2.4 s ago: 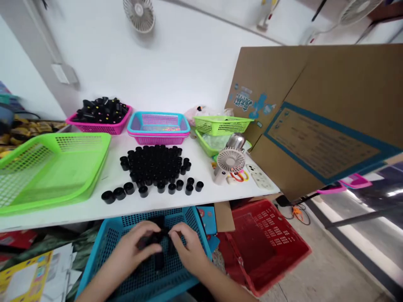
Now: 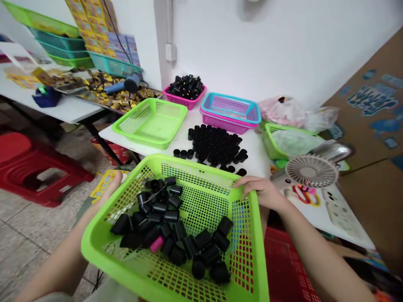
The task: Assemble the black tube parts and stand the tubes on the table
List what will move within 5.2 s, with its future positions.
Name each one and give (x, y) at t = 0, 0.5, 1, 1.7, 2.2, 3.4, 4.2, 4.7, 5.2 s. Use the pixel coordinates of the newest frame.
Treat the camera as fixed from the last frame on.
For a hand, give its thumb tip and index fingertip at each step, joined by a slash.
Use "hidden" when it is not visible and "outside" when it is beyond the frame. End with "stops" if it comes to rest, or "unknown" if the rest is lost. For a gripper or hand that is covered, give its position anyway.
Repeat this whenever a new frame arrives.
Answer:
green basket of black tube parts: (183, 226) (182, 224) (189, 216) (195, 212) (195, 206) stops
right hand: (242, 195)/(245, 200) (239, 210)/(228, 214) (237, 210)/(226, 208) (234, 227)/(230, 210) (204, 210)/(200, 205) (210, 191)/(205, 185) (200, 217)/(194, 202) (209, 202)/(211, 200) (226, 191)/(219, 199)

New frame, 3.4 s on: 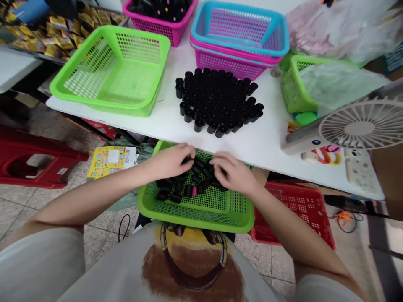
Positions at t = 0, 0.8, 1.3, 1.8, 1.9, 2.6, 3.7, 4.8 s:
black tube: hidden hidden hidden hidden hidden hidden (196, 196) (242, 141)
left hand: (193, 163)/(193, 154) (187, 173)/(187, 165) (191, 167)/(190, 166) (174, 161)/(184, 176) (168, 162)/(178, 176) (155, 201)/(161, 196) (192, 208)/(182, 195) (177, 196)/(179, 195)
right hand: (213, 167)/(206, 160) (202, 192)/(195, 177) (213, 182)/(214, 176) (235, 169)/(225, 178) (237, 170)/(227, 177) (196, 203)/(195, 194) (197, 199)/(193, 190) (236, 147)/(243, 133)

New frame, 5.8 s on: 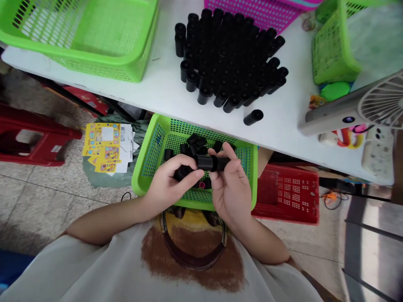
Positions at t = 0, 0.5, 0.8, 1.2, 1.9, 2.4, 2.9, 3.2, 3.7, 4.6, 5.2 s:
black tube: (212, 163) (265, 140) (280, 115) (272, 99) (277, 115) stops
black tube: hidden hidden hidden hidden hidden (187, 169) (199, 179) (197, 178) (196, 176) (255, 117) (255, 117)
black tube: hidden hidden hidden hidden hidden hidden hidden hidden hidden (210, 175) (190, 179)
left hand: (204, 171)/(195, 173) (180, 167)/(167, 150) (174, 158)/(164, 153) (181, 169)/(166, 162) (174, 152)/(161, 155) (186, 169)/(176, 166) (201, 188)/(196, 174) (201, 187)/(195, 176) (197, 178)/(193, 168) (182, 178)/(173, 140) (179, 178)/(173, 143)
right hand: (230, 159)/(219, 145) (254, 140)/(258, 131) (273, 126)/(283, 125) (267, 118)/(277, 96) (269, 117)/(293, 101) (209, 189)/(202, 181) (217, 178)/(219, 176) (214, 184)/(206, 177) (189, 185)/(188, 173) (243, 153)/(209, 170) (220, 160)/(191, 173)

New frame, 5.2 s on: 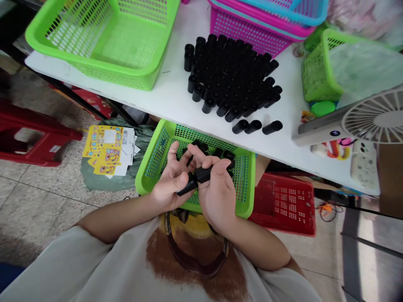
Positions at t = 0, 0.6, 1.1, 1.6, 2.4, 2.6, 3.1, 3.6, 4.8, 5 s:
black tube: (198, 178) (256, 147) (268, 134) stops
black tube: hidden hidden hidden hidden hidden (207, 184) (205, 183) (239, 190) (230, 183) (275, 152)
black tube: hidden hidden hidden hidden hidden hidden hidden (189, 162) (198, 178) (186, 161)
left hand: (189, 175)/(181, 145) (178, 151)/(169, 144) (224, 178)/(232, 168) (221, 189)/(229, 180) (236, 156)/(226, 158) (219, 149)/(210, 151) (208, 148)/(197, 147) (220, 166)/(198, 163) (228, 180)/(206, 179) (214, 161)/(198, 168)
right hand: (225, 161)/(197, 173) (241, 149)/(254, 133) (269, 143)/(288, 129) (249, 172)/(243, 170) (232, 189)/(243, 162) (207, 196)/(219, 172) (208, 192)/(205, 182) (232, 198)/(249, 186) (221, 185)/(225, 167) (261, 152)/(275, 144)

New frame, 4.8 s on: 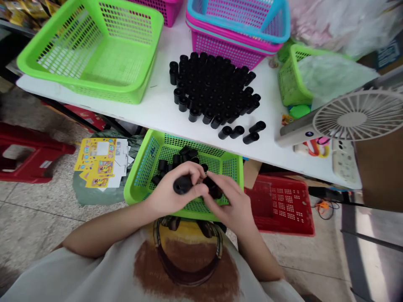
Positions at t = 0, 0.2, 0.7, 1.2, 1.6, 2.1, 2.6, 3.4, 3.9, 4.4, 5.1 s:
black tube: (213, 187) (258, 155) (260, 141) stops
black tube: (183, 185) (171, 169) (188, 183) (191, 204) (192, 177) (201, 184) (228, 161) (242, 144) (251, 135) stops
black tube: hidden hidden hidden hidden hidden hidden hidden hidden hidden (197, 192) (206, 188)
left hand: (210, 184)/(191, 185) (196, 167)/(184, 175) (210, 186)/(197, 196) (191, 218)/(197, 218) (182, 161)/(193, 148) (191, 177)/(202, 157) (196, 188)/(207, 180) (148, 162)/(164, 145) (165, 192)/(174, 187) (187, 195)/(190, 193) (191, 188)/(185, 174)
right hand: (208, 190)/(209, 172) (245, 155)/(258, 147) (227, 174)/(220, 158) (196, 214)/(197, 196) (197, 194)/(203, 184) (191, 196)/(206, 173) (229, 169)/(239, 146) (236, 151)/(248, 130) (212, 183)/(205, 172) (189, 204)/(185, 184) (206, 195)/(204, 177)

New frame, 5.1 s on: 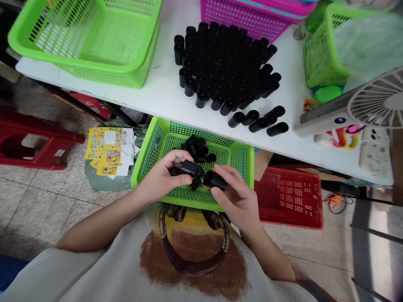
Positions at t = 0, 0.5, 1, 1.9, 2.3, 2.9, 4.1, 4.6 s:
black tube: (215, 180) (206, 178) (195, 173) (223, 115) stops
black tube: hidden hidden hidden (154, 155) (165, 161) (184, 166) (177, 95) (177, 95)
black tube part: hidden hidden hidden hidden hidden hidden (188, 159) (210, 154)
left hand: (198, 179)/(191, 164) (199, 181)/(191, 166) (186, 174)/(183, 157) (162, 163)/(149, 143) (170, 164)/(172, 157) (178, 170)/(178, 161) (182, 148)/(178, 144) (186, 166)/(188, 156)
right hand: (213, 187)/(212, 168) (210, 187)/(210, 172) (197, 179)/(191, 156) (215, 121)/(228, 111) (191, 164)/(191, 157) (194, 177)/(188, 162) (187, 166)/(186, 161) (210, 161)/(214, 146)

